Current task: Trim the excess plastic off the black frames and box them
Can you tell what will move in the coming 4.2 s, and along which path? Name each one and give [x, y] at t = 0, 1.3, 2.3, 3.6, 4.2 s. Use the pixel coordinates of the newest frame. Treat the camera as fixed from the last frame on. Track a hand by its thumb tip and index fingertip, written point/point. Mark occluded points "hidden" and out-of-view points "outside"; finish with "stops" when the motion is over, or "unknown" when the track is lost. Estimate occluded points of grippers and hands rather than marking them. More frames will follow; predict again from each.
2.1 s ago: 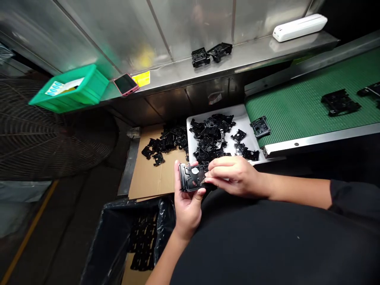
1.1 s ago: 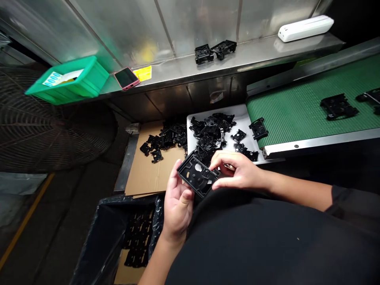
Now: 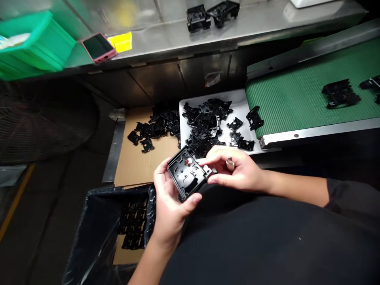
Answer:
black plastic frame: [188, 173] [186, 155] [141, 186] outside [116, 258]
slim metal utility knife: [230, 164] [217, 147] [175, 165] [51, 255] [130, 253]
left hand: [200, 191]/[172, 160] [194, 170]/[174, 147] [161, 207]/[133, 196] unknown
right hand: [208, 184]/[202, 170] [199, 165]/[195, 153] [161, 194]/[156, 180] outside/[31, 274] [126, 263]/[127, 260]

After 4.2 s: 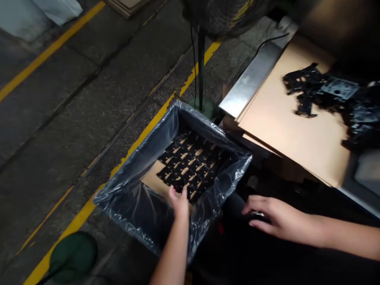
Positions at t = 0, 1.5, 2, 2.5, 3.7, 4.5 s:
black plastic frame: [178, 185] [157, 168] [156, 168] hidden hidden hidden
slim metal utility knife: [258, 215] [254, 204] [250, 205] [271, 200] outside outside
left hand: [182, 179]/[177, 177] [160, 163]/[157, 163] [162, 164]/[157, 164] unknown
right hand: [250, 223]/[243, 217] [243, 205]/[243, 211] [239, 206]/[240, 212] [265, 208]/[260, 206] outside outside

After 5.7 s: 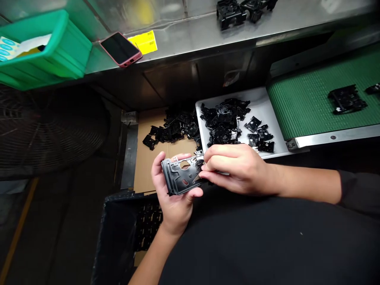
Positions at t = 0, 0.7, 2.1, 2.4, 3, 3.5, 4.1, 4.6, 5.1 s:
black plastic frame: [183, 174] [151, 196] [193, 167] [219, 151] [232, 147] [228, 161] [220, 177] [169, 217] [96, 275]
slim metal utility knife: [199, 176] [164, 200] [243, 162] [257, 143] [270, 136] [272, 157] [266, 161] [220, 198] [161, 244]
left hand: [205, 197]/[163, 154] [159, 223]/[124, 168] [204, 188]/[176, 150] [217, 152]/[213, 147] [232, 151]/[220, 144] [245, 188]/[202, 151] [247, 202]/[193, 167] [199, 248]/[140, 208] outside
right hand: [203, 176]/[210, 175] [169, 200]/[177, 198] [216, 188]/[213, 170] [231, 162]/[237, 153] [250, 152]/[250, 146] [254, 170]/[246, 163] [248, 183]/[238, 173] [201, 227]/[191, 211] [143, 273]/[129, 262]

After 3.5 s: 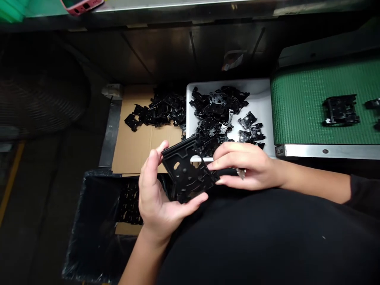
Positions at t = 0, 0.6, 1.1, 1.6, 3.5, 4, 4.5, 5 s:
black plastic frame: [189, 169] [168, 190] [88, 233] outside hidden hidden hidden hidden
black plastic frame: hidden hidden hidden hidden hidden [176, 131] [174, 156] [182, 163]
slim metal utility knife: [241, 172] [226, 182] [154, 221] [69, 266] [145, 219] [189, 183] [205, 150] [204, 142]
left hand: [207, 199]/[150, 154] [194, 225]/[135, 173] [119, 274]/[47, 220] outside [127, 216]/[124, 216] [176, 127]/[177, 124] [165, 151]/[168, 148] [187, 179]/[159, 146]
right hand: [218, 183]/[210, 174] [201, 203]/[191, 189] [128, 250]/[120, 229] outside/[31, 278] [139, 228]/[142, 224] [176, 190]/[177, 186] [193, 156]/[190, 147] [191, 160]/[185, 145]

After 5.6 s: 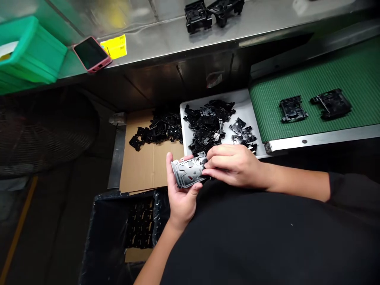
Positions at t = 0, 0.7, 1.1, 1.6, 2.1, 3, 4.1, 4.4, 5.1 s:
black plastic frame: [189, 171] [190, 176] [190, 176] [193, 171] [197, 171] [192, 171] [190, 166] [191, 175] [190, 177]
slim metal utility knife: [202, 173] [202, 181] [201, 182] [220, 167] [231, 168] [239, 163] [229, 160] [232, 169] [231, 165]
left hand: [199, 183]/[169, 155] [201, 189]/[165, 158] [199, 189]/[165, 159] [188, 183]/[175, 153] [211, 192]/[171, 154] [209, 190]/[171, 155] [203, 186]/[170, 152] [205, 199]/[171, 169] [204, 199]/[185, 181]
right hand: [204, 173]/[210, 171] [207, 182]/[214, 181] [205, 183]/[212, 182] [208, 186]/[204, 164] [214, 203]/[218, 178] [215, 183]/[207, 171] [209, 180]/[203, 169] [214, 187]/[206, 176] [212, 189]/[204, 174]

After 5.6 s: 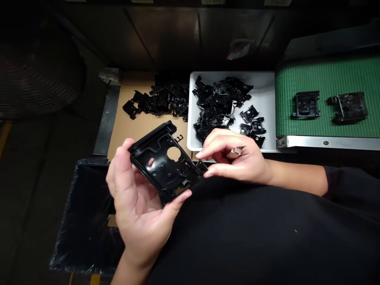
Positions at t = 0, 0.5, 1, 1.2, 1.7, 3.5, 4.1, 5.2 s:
black plastic frame: [166, 164] [73, 216] outside [39, 250] [134, 228] hidden hidden hidden
black plastic frame: hidden hidden hidden hidden hidden [169, 106] [197, 145] [170, 171]
slim metal utility knife: [236, 152] [150, 193] [50, 247] [66, 258] [135, 226] [223, 154] [227, 117] [188, 181]
left hand: [192, 191]/[124, 150] [122, 232]/outside outside [37, 261]/[54, 228] [133, 222]/[132, 222] [172, 108]/[169, 106] [190, 156]/[195, 146] [189, 193]/[138, 141]
right hand: [202, 182]/[198, 165] [121, 228]/[108, 210] [32, 273]/[16, 262] [59, 259]/[39, 263] [128, 233]/[136, 230] [212, 158]/[209, 159] [207, 129]/[202, 126] [197, 184]/[205, 180]

